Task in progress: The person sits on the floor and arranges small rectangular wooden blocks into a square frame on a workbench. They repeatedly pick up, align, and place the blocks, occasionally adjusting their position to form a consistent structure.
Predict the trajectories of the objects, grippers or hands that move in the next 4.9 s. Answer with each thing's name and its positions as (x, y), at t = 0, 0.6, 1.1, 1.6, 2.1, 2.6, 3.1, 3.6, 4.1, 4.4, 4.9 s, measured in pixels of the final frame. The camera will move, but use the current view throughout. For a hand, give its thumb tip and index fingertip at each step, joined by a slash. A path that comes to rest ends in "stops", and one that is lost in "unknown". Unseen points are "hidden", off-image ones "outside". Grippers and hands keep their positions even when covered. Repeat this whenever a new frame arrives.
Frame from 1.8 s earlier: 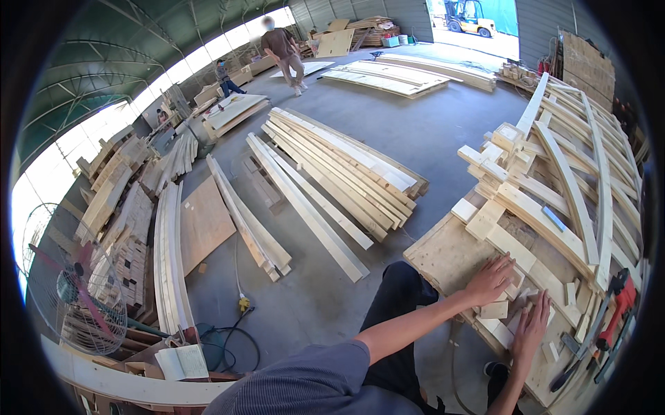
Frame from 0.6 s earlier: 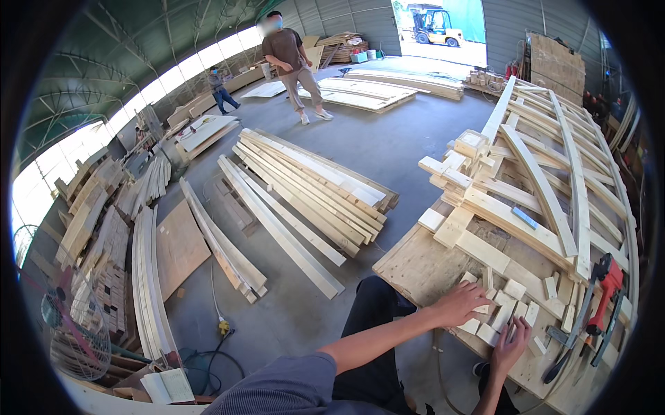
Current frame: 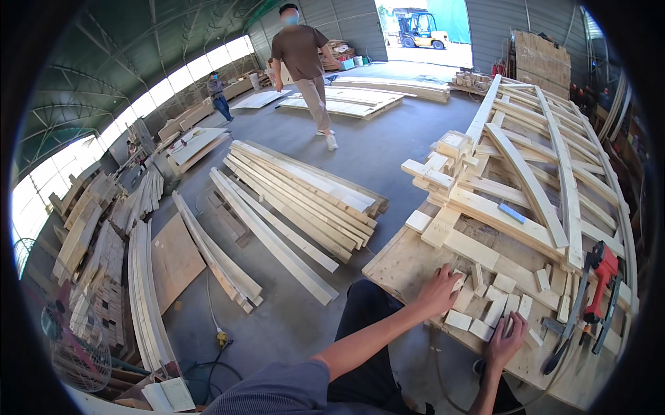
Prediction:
stack of small wooden blocks: (457, 281) (457, 275) (457, 270) (479, 265) (483, 279) (465, 281) (450, 277) (444, 271) (446, 297) (446, 298) (440, 285)
left hand: (456, 292)/(459, 273) (465, 283)/(464, 276) (458, 281)/(456, 266) (480, 274)/(482, 256) (485, 291)/(490, 264) (459, 293)/(470, 273) (446, 286)/(450, 269) (439, 280)/(449, 263) (440, 307)/(447, 284) (438, 308)/(448, 287) (425, 298)/(441, 282)

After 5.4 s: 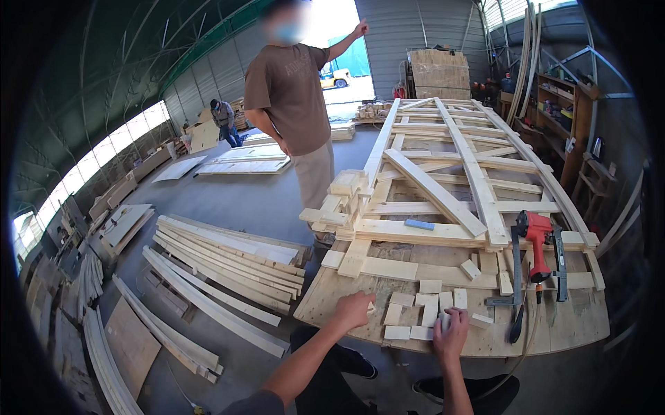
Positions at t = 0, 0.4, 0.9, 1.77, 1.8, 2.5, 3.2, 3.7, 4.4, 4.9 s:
stack of small wooden blocks: (370, 307) (368, 306) (371, 304) (406, 287) (407, 288) (408, 287) (423, 311) (435, 313) (438, 315) (436, 320)
small bunch of wooden blocks: (446, 321) (441, 322) (445, 322) (434, 316) (433, 316) (442, 301) (438, 315) hidden hidden hidden
left hand: (363, 315)/(370, 304) (366, 316)/(374, 295) (366, 315)/(367, 299) (402, 304)/(409, 280) (402, 304)/(409, 280) (417, 301)/(411, 286) (423, 328)/(419, 295) (440, 327)/(419, 290) (441, 328)/(427, 300) (429, 336)/(428, 305)
right hand: (441, 321)/(448, 312) (438, 323)/(445, 313) (439, 323)/(451, 312) (433, 325)/(439, 311) (430, 323)/(438, 310) (436, 311)/(449, 297) (430, 328)/(437, 305) (435, 324)/(440, 306) (429, 328)/(440, 306) (455, 303)/(440, 294)

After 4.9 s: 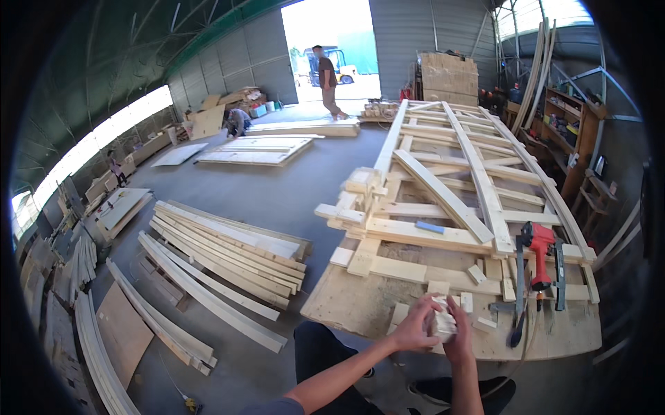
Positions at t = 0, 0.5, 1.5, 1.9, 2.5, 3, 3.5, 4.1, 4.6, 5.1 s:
stack of small wooden blocks: (442, 322) (374, 303) (391, 311) (394, 315) (382, 308) (393, 299) stops
small wooden block: (476, 275) (476, 275) (473, 271) (470, 272) (387, 289) hidden hidden hidden hidden hidden
small wooden block: (400, 313) (400, 313) (400, 313) (400, 313) (400, 313) (400, 313) (400, 313) (381, 277) (382, 269) (379, 315)
small wooden block: (439, 287) (439, 287) (439, 287) (439, 287) (439, 287) (439, 287) (432, 295) (427, 287) (429, 278) (408, 301)
small wooden block: (433, 300) (433, 300) (433, 300) (433, 300) (433, 300) (433, 300) (430, 304) (423, 290) (425, 281) (404, 304)
left hand: (436, 338)/(436, 307) (371, 325)/(371, 282) (394, 326)/(404, 289) (394, 329)/(407, 286) (371, 327)/(387, 286) (380, 317)/(403, 277) (402, 324)/(411, 297) (386, 287)/(383, 266) (390, 269)/(379, 263) (387, 319)/(372, 309)
right hand: (461, 306)/(446, 297) (391, 306)/(401, 285) (465, 289)/(469, 274) (465, 280)/(471, 271) (390, 287)/(390, 287) (440, 287)/(442, 272) (435, 298)/(436, 288) (423, 298)/(433, 285) (425, 285)/(436, 279) (415, 306)/(413, 304)

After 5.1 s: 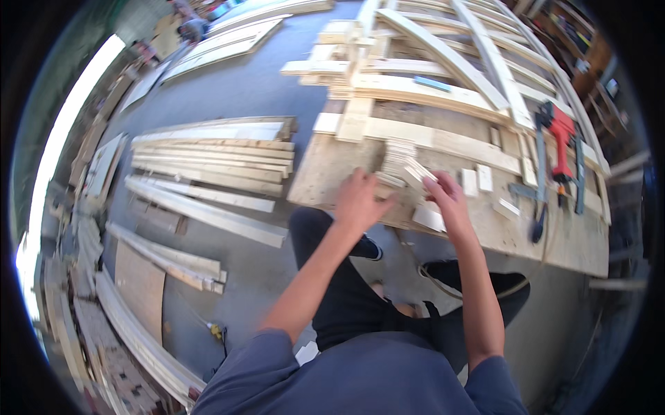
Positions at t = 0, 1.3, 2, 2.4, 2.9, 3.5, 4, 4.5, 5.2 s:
small wooden block: (419, 172) (401, 200) (440, 217) (447, 227) hidden hidden hidden hidden hidden
small wooden block: (415, 177) (399, 206) hidden hidden hidden hidden hidden hidden hidden
small wooden block: (425, 216) (425, 216) (425, 216) (425, 216) (423, 217) (457, 201) (484, 250) (483, 299) (488, 290)
left hand: (393, 196)/(373, 185) (383, 182)/(380, 175) (379, 205)/(378, 180) (395, 219)/(402, 198) (409, 219)/(416, 195) (446, 200)/(446, 183) (487, 240)/(487, 234) (480, 296)/(486, 288) (484, 287)/(490, 277)
right hand: (427, 179)/(423, 177) (413, 205)/(415, 190) (427, 225)/(437, 204) (435, 237)/(446, 217) (449, 215)/(452, 212) (479, 219)/(480, 214) (507, 301)/(515, 294) outside outside

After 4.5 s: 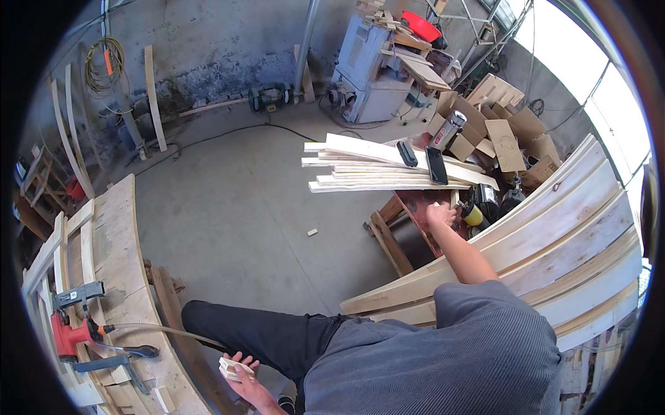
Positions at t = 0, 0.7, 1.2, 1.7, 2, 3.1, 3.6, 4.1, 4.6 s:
small wooden block: (235, 369) (225, 373) (227, 372) (224, 376) (229, 382) hidden hidden hidden hidden
small wooden block: (435, 206) hidden hidden (435, 237) (410, 241) hidden hidden hidden hidden
small wooden block: (454, 197) (454, 197) (452, 207) (445, 208) (401, 219) hidden hidden hidden hidden
small wooden block: (312, 232) (312, 232) (312, 232) (312, 232) (312, 232) (312, 232) (312, 232) (319, 241) (286, 258)
left hand: (234, 365)/(224, 354) (225, 369)/(213, 358) (227, 368)/(216, 357) (225, 370)/(214, 359) (233, 377)/(218, 367) outside outside outside outside/(187, 410)
right hand: (433, 204)/(445, 199) (442, 210)/(447, 203) (439, 213)/(448, 211) (433, 220)/(443, 214) (404, 232)/(404, 221) (159, 354)/(142, 345) (313, 267)/(313, 258) (326, 249)/(324, 240) (289, 262)/(294, 258)

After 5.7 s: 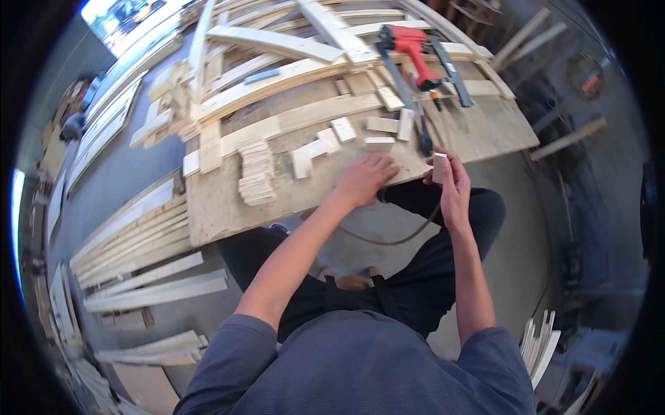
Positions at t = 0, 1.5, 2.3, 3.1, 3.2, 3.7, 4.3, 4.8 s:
small wooden block: (439, 167) (353, 174) (350, 158) (352, 157) (351, 157) (355, 157) (347, 157) (342, 168)
left hand: (376, 189)/(397, 168) (369, 316)/(372, 300) (363, 269)/(361, 256) (336, 253)/(334, 236) (336, 250)/(335, 233) (349, 239)/(350, 227) (353, 235)/(349, 236) (289, 188)/(282, 179)
right hand: (442, 160)/(433, 149) (367, 183)/(352, 166) (356, 162)/(352, 152) (359, 157)/(352, 149) (359, 157)/(352, 149) (365, 161)/(359, 153) (357, 161)/(351, 154) (355, 173)/(349, 164)

